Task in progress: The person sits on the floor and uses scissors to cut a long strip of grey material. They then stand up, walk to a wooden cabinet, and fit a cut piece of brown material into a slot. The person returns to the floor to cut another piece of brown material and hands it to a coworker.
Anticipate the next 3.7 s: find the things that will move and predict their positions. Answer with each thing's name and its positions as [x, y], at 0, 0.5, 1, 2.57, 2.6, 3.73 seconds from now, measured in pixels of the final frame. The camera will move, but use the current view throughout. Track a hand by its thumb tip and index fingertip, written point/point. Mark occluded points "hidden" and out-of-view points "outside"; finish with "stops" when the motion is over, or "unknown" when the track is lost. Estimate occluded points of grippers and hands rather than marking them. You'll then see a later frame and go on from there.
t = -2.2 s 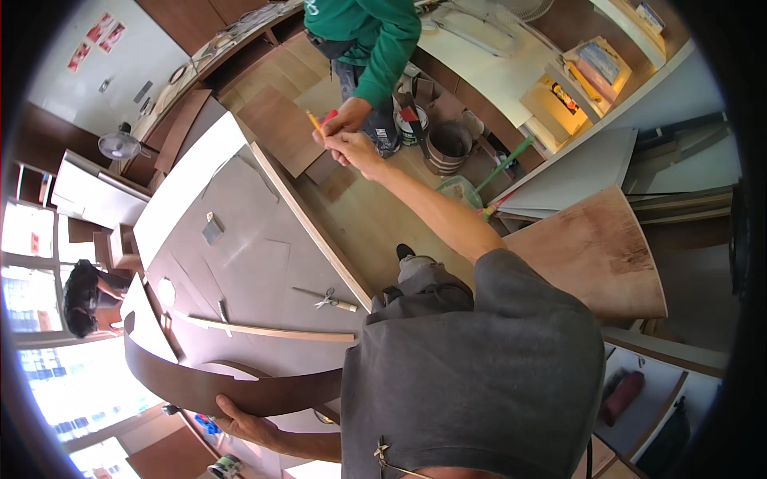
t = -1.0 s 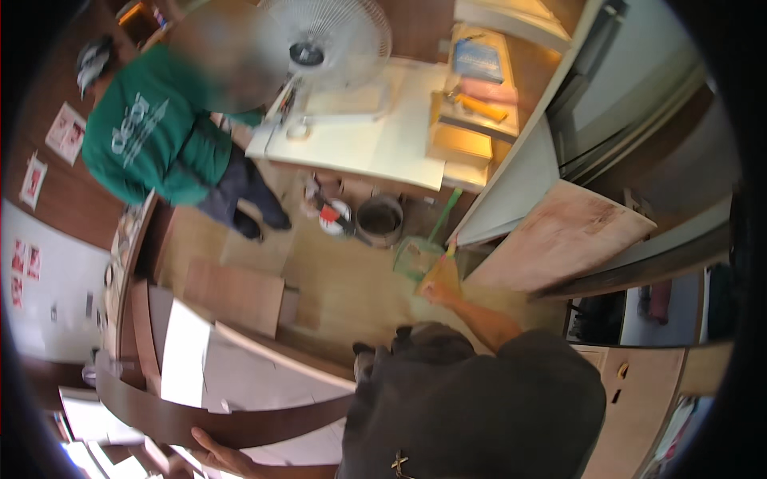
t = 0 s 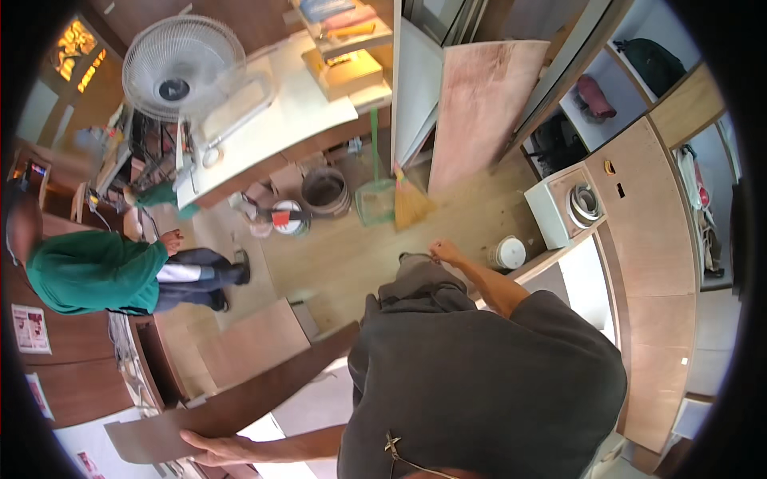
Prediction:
long brown veneer strip: [228, 408] [235, 411] [248, 476] [179, 433] [171, 427] [139, 415]
left hand: [180, 432]/[183, 428] [185, 448]/[196, 448] outside [174, 435]/[173, 440] [169, 430]/[168, 436] [132, 422]/[139, 426]
right hand: [432, 248]/[432, 256] [449, 281]/[453, 286] [437, 243]/[441, 247] [368, 237]/[372, 240] [363, 236]/[367, 238] [295, 255]/[301, 254]

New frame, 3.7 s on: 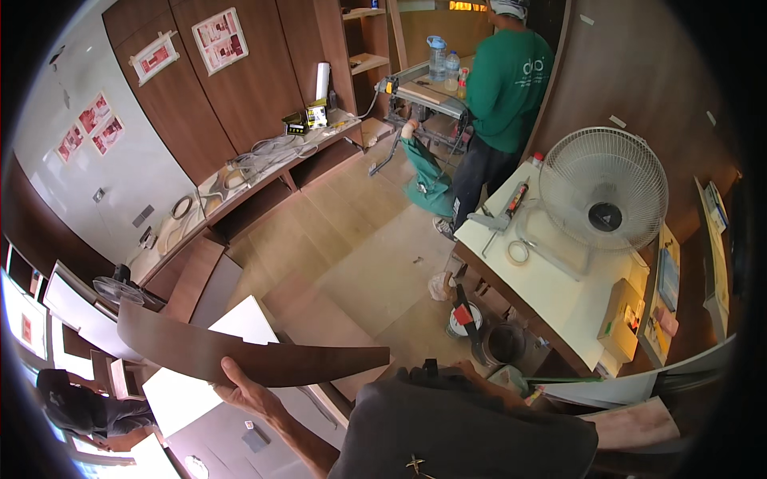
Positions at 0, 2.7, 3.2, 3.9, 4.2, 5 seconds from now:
long brown veneer strip: [237, 360] outside outside outside outside outside
right hand: [450, 365]/[452, 370] outside outside outside outside [324, 453]/[324, 454]

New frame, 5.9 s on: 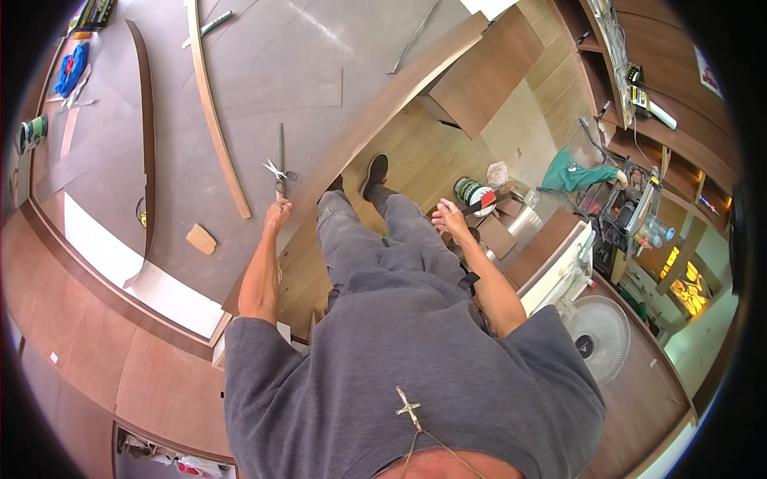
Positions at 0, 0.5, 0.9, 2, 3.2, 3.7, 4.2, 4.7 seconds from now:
long brown veneer strip: [350, 144] [396, 99] [431, 90] hidden hidden hidden hidden hidden
left hand: [290, 206]/[284, 200] [323, 175]/[313, 164] [420, 160]/[411, 150] [605, 134]/[601, 132] [614, 135]/[611, 134] [624, 168]/[621, 167] [618, 159]/[615, 156] [623, 170]/[620, 166]
right hand: [438, 203]/[440, 199] [468, 208]/[467, 202] [521, 231]/[518, 226] [606, 181]/[603, 177] [622, 246]/[622, 246] [631, 253]/[628, 255] [639, 249]/[635, 251] [637, 266]/[636, 268]

